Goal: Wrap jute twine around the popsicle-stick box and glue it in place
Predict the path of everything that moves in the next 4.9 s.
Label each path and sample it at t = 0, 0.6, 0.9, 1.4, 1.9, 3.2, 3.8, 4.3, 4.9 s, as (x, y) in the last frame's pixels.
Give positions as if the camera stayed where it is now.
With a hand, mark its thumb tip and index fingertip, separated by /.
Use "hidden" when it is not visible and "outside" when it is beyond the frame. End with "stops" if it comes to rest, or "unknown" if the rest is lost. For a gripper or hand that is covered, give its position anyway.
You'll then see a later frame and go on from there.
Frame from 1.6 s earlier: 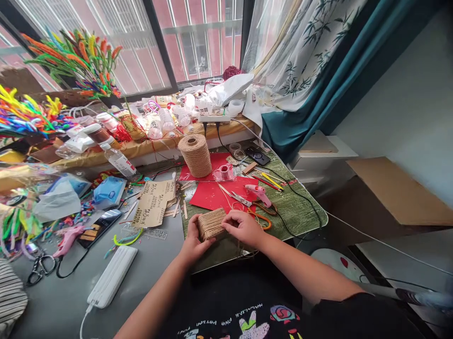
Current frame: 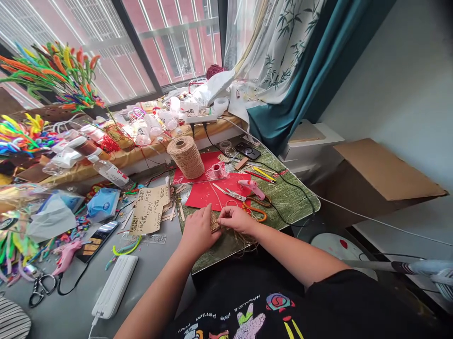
twine-wrapped popsicle-stick box: (214, 224) (206, 224) (202, 226) (212, 223) (213, 221) (215, 219) (216, 220) (215, 220) (202, 227)
left hand: (223, 231)/(214, 207) (207, 232)/(196, 216) (202, 234)/(192, 219) (220, 230)/(213, 205) (218, 228)/(214, 206) (222, 227)/(214, 206) (222, 225)/(214, 205) (223, 227)/(213, 205) (206, 241)/(192, 221)

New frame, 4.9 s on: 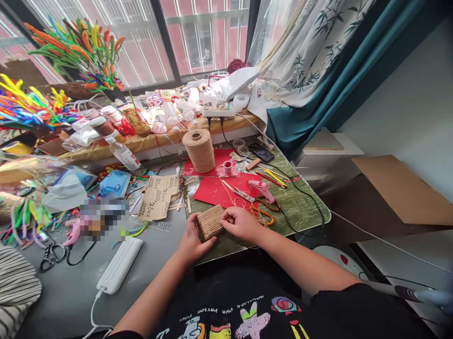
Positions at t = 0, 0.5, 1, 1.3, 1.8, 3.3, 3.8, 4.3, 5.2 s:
loose jute twine strand: (246, 244) (243, 242) (247, 239) (249, 239) (251, 238) (243, 240) (235, 246) (240, 234) (241, 239)
left hand: (214, 235)/(201, 213) (216, 228)/(210, 208) (216, 228)/(211, 209) (226, 225)/(216, 202) (221, 227)/(209, 207) (221, 228)/(211, 205) (212, 229)/(203, 211) stops
right hand: (221, 223)/(224, 224) (222, 219)/(223, 221) (224, 216)/(227, 218) (223, 217)/(227, 219) (229, 218)/(231, 220) (223, 219)/(226, 220) (208, 229)/(211, 231) (222, 214)/(223, 216) (222, 215)/(226, 217)

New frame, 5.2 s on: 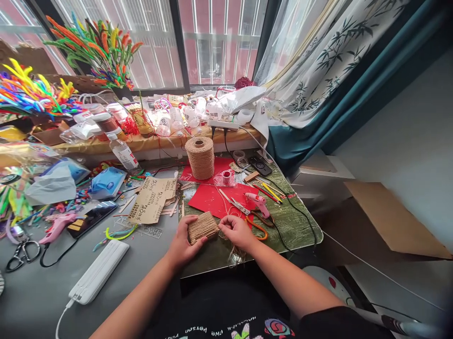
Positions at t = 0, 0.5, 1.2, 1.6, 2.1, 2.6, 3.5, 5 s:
twine-wrapped popsicle-stick box: (202, 229) (210, 226) (207, 230) (207, 228) (219, 227) (218, 227) (198, 230) (204, 230)
left hand: (203, 236)/(197, 219) (215, 234)/(213, 210) (211, 243)/(200, 221) (216, 241)/(203, 211) (225, 237)/(218, 212) (226, 236)/(219, 215) (200, 244)/(186, 221) (205, 238)/(198, 220)
right hand: (218, 225)/(221, 228) (216, 227)/(219, 229) (221, 232)/(222, 236) (222, 231)/(224, 233) (227, 229)/(229, 231) (226, 228)/(229, 230) (214, 228)/(217, 229) (221, 229)/(223, 232)

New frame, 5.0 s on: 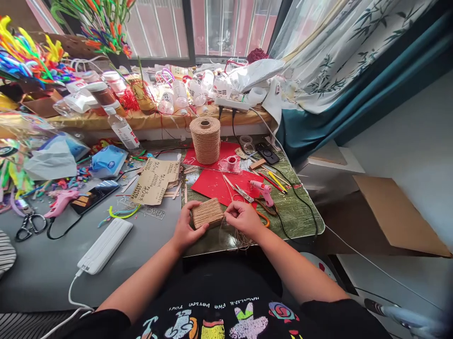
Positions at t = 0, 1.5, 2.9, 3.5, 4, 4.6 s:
twine-wrapped popsicle-stick box: (207, 215) (206, 214) (212, 214) (215, 212) (213, 215) (221, 213)
left hand: (209, 223)/(201, 204) (207, 224)/(197, 208) (217, 221)/(217, 202) (221, 223)/(214, 201) (217, 228)/(216, 208) (224, 224)/(223, 200)
right hand: (225, 215)/(227, 217) (225, 215)/(225, 219) (223, 214)/(224, 216) (222, 221)/(222, 222) (219, 223)/(222, 226) (228, 217)/(231, 218)

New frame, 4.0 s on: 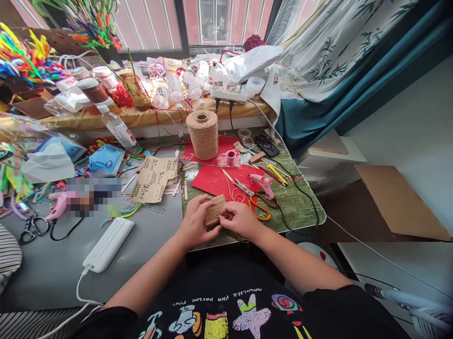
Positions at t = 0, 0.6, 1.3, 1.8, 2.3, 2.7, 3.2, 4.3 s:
twine-wrapped popsicle-stick box: (214, 211) (222, 209) (225, 208) (216, 207) (209, 209) (211, 206) (213, 204) (209, 208)
loose jute twine strand: (236, 235) (242, 230) (247, 231) (246, 234) (244, 232) (240, 231) (243, 227) (233, 232)
left hand: (219, 224)/(216, 204) (226, 220)/(224, 195) (232, 216)/(224, 193) (222, 217)/(210, 193) (210, 222)/(195, 201) (219, 217)/(211, 193) (218, 212)/(213, 193) (214, 218)/(205, 193)
right hand: (221, 218)/(223, 221) (229, 212)/(232, 213) (235, 209)/(234, 209) (223, 212)/(224, 213) (222, 210)/(224, 211) (218, 210)/(221, 211) (224, 205)/(226, 207) (215, 213)/(217, 216)

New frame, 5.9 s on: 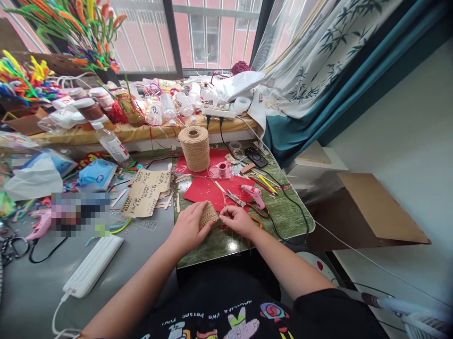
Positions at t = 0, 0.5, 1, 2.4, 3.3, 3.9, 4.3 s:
twine-wrapped popsicle-stick box: (209, 216) (208, 215) (200, 219) (208, 215) (199, 223) (201, 220) (207, 216)
loose jute twine strand: (234, 235) (234, 238) (233, 235) (232, 238) (223, 241) (226, 239) (228, 239)
left hand: (211, 221)/(209, 203) (214, 224)/(205, 202) (196, 232)/(188, 212) (214, 222)/(211, 200) (200, 236)/(191, 214) (200, 232)/(195, 212) (203, 231)/(201, 232)
right hand: (219, 217)/(222, 219) (221, 219)/(220, 221) (217, 219)/(218, 220) (215, 215)/(218, 218) (213, 224)/(214, 226) (217, 220)/(219, 223) (220, 218)/(220, 220)

